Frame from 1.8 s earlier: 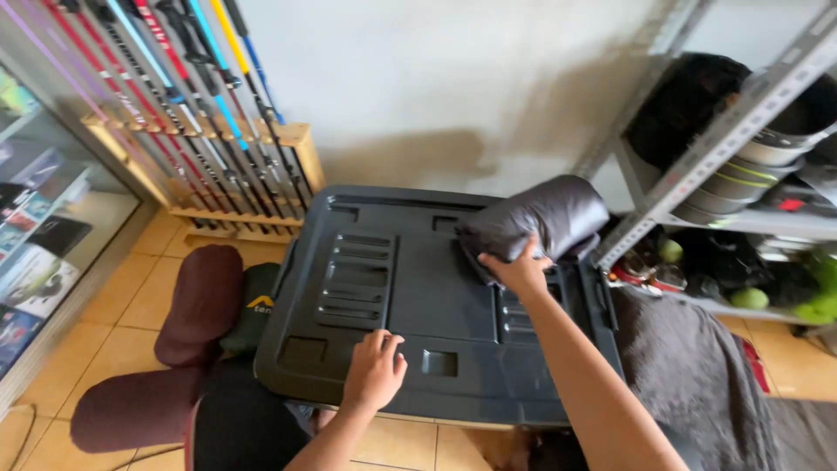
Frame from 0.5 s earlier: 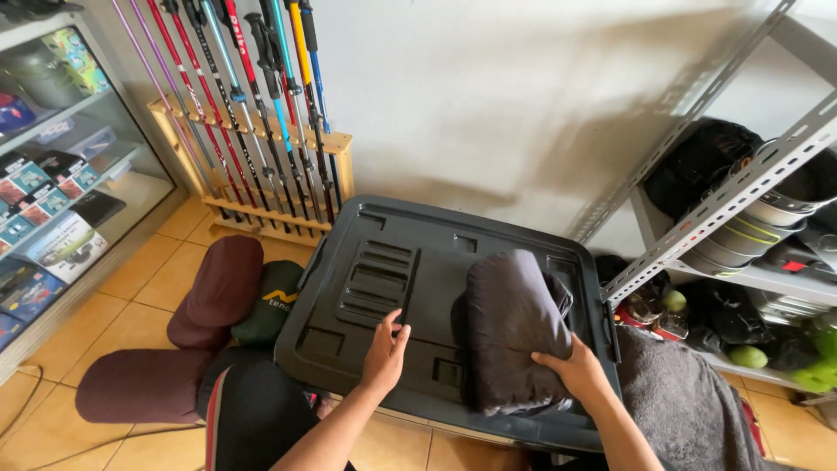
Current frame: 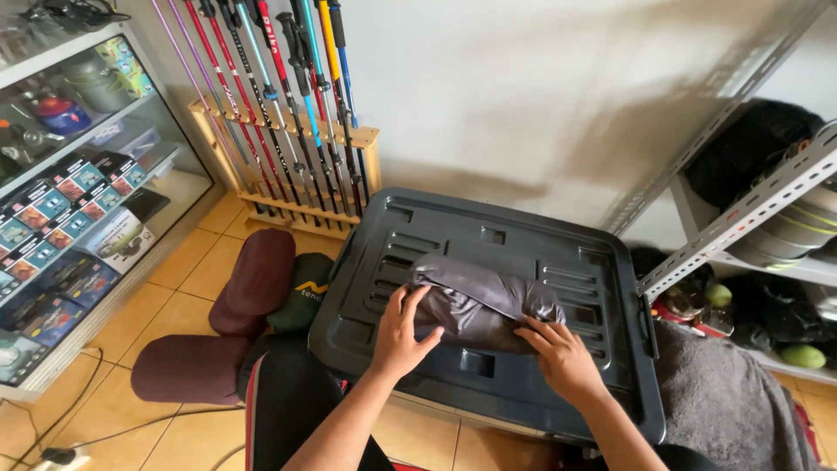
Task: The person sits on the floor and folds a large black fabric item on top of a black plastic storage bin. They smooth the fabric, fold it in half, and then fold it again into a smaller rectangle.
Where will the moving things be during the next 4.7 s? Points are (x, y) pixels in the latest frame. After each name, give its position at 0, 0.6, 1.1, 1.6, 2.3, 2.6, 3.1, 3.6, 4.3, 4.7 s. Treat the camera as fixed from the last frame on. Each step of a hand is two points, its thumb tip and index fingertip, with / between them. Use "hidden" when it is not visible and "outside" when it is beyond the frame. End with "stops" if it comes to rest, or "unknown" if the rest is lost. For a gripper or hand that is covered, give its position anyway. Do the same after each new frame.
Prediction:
dark gray shiny sleeping bag: (481, 305) (494, 342) (495, 330) (442, 313) (441, 298) (444, 297) (433, 294) (469, 308) (463, 329) (475, 335)
left hand: (439, 327)/(427, 290) (444, 337)/(439, 314) (464, 312)/(464, 293) (350, 331)/(336, 333) (400, 301)/(402, 268) (441, 330)/(432, 294) (383, 311)/(372, 282) (426, 363)/(442, 307) (394, 375)/(415, 342) (327, 282)/(345, 247)
right hand: (547, 358)/(518, 330) (567, 378)/(558, 358) (511, 354)/(568, 332) (453, 348)/(497, 303) (543, 328)/(564, 300) (491, 340)/(507, 300) (560, 346)/(564, 316) (587, 368)/(638, 345) (639, 390)/(671, 351) (602, 370)/(614, 319)

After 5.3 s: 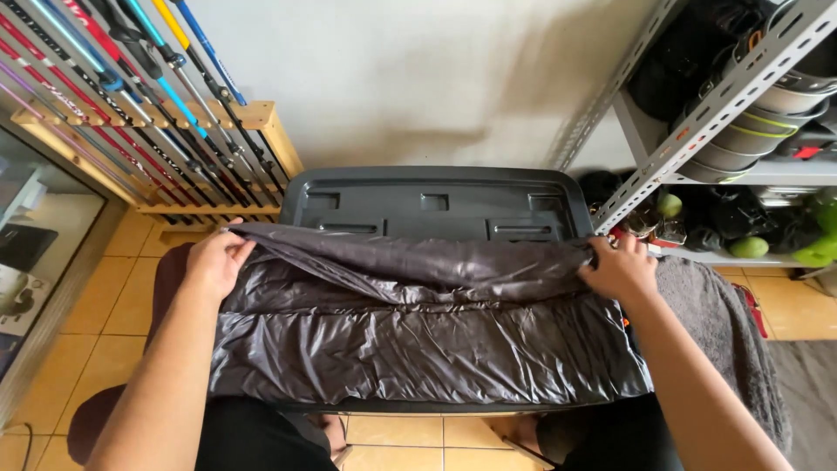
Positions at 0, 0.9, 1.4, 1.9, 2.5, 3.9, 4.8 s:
dark gray shiny sleeping bag: (421, 311) (424, 308) (430, 313) (427, 271) (429, 290) (435, 264) (437, 261)
left hand: (243, 237)/(237, 221) (259, 218)/(257, 225) (257, 234)/(245, 226) (382, 267)/(372, 227) (284, 389)/(288, 319) (264, 339)/(280, 329) (257, 374)/(269, 360)
right hand: (582, 267)/(593, 240) (552, 266)/(548, 258) (586, 246)/(570, 246) (485, 261)/(489, 238) (580, 374)/(584, 307) (629, 344)/(600, 321) (612, 357)/(628, 344)

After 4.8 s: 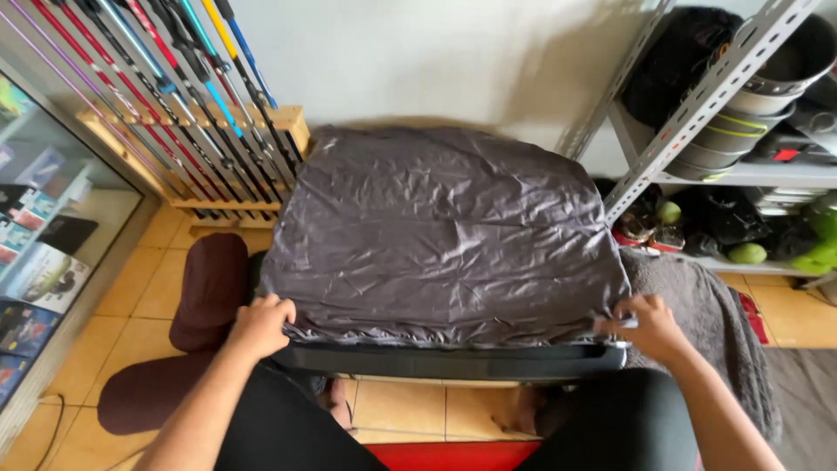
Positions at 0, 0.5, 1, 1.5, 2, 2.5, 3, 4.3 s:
dark gray shiny sleeping bag: (442, 239) (443, 251) (440, 251) (433, 252) (430, 252) (443, 255) (462, 150) (436, 248)
left hand: (279, 335)/(289, 323) (276, 332)/(266, 311) (253, 327)/(244, 323) (260, 332)/(254, 315) (260, 327)/(250, 314) (248, 323)/(247, 311) (190, 158)/(199, 144) (362, 333)/(363, 287)
right hand: (598, 328)/(614, 319) (622, 306)/(641, 288) (602, 309)/(613, 308) (599, 305)/(612, 329) (596, 307)/(627, 321) (618, 314)/(628, 327) (714, 165)/(714, 190) (596, 292)/(634, 276)

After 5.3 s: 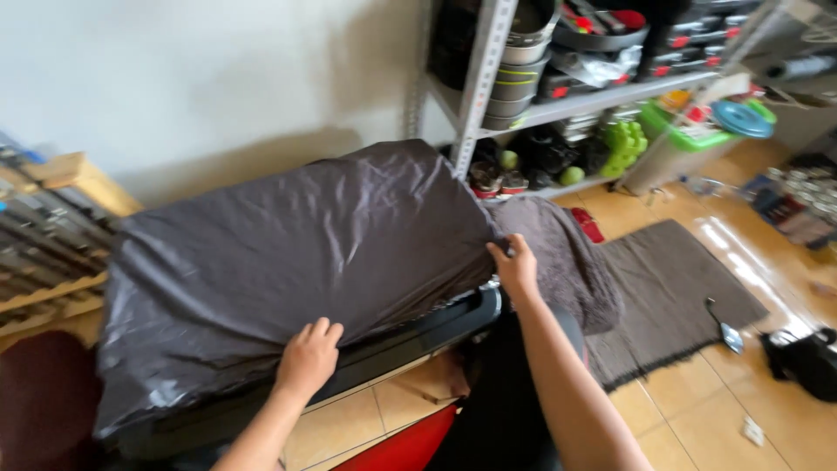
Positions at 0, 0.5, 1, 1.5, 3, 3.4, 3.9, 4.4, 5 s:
dark gray shiny sleeping bag: (303, 268) (305, 274) (309, 264) (310, 263) (291, 270) (295, 255) (281, 256) (270, 265) (281, 279)
left hand: (327, 344)/(333, 340) (384, 276)/(374, 267) (291, 282)/(288, 273) (86, 403)/(65, 380) outside (112, 396)/(128, 372) (135, 396)/(140, 380) outside/(29, 424) (318, 364)/(316, 308)
right hand: (490, 246)/(504, 242) (405, 275)/(397, 248) (469, 267)/(476, 239) (486, 266)/(486, 247) (405, 288)/(388, 272) (377, 284)/(365, 270) (351, 290)/(346, 278) (412, 301)/(409, 289) (412, 319)/(418, 317)

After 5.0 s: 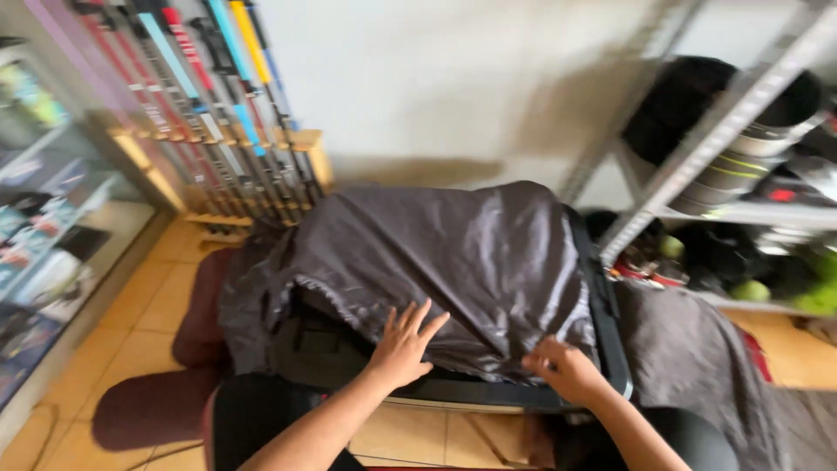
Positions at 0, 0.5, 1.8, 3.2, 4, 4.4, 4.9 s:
dark gray shiny sleeping bag: (425, 277) (438, 268) (443, 279) (445, 280) (449, 279) (439, 280) (455, 277)
left hand: (428, 365)/(447, 315) (531, 354)/(542, 350) (619, 375)/(622, 376) (613, 354)/(599, 340) (598, 347)/(589, 339) (584, 352)/(580, 345) (514, 352)/(514, 345)
right hand: (527, 364)/(532, 365) (614, 334)/(624, 343) (632, 342)/(629, 349) (636, 346)/(639, 320) (618, 336)/(618, 331) (620, 327)/(618, 331) (684, 335)/(685, 340)

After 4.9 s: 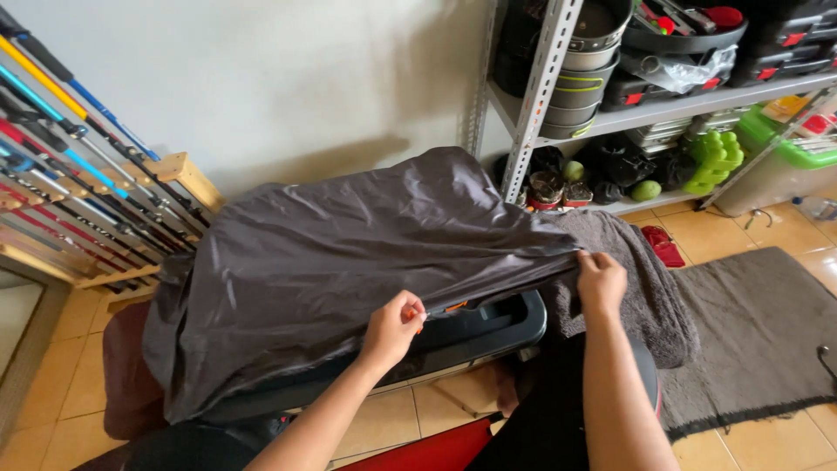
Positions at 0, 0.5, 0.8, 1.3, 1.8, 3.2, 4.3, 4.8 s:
dark gray shiny sleeping bag: (353, 264) (358, 273) (365, 270) (357, 273) (361, 256) (372, 224) (367, 258) (373, 257)
left hand: (423, 319)/(421, 313) (319, 378)/(315, 353) (274, 363)/(291, 352) (218, 367)/(228, 342) (202, 336)/(207, 330) (158, 292)/(169, 296) (419, 316)/(419, 308) (435, 317)/(435, 312)
right hand: (577, 253)/(581, 257) (476, 343)/(465, 306) (505, 317)/(485, 294) (508, 322)/(493, 299) (491, 301)/(494, 297) (564, 217)/(554, 203) (466, 326)/(461, 308) (449, 330)/(442, 310)

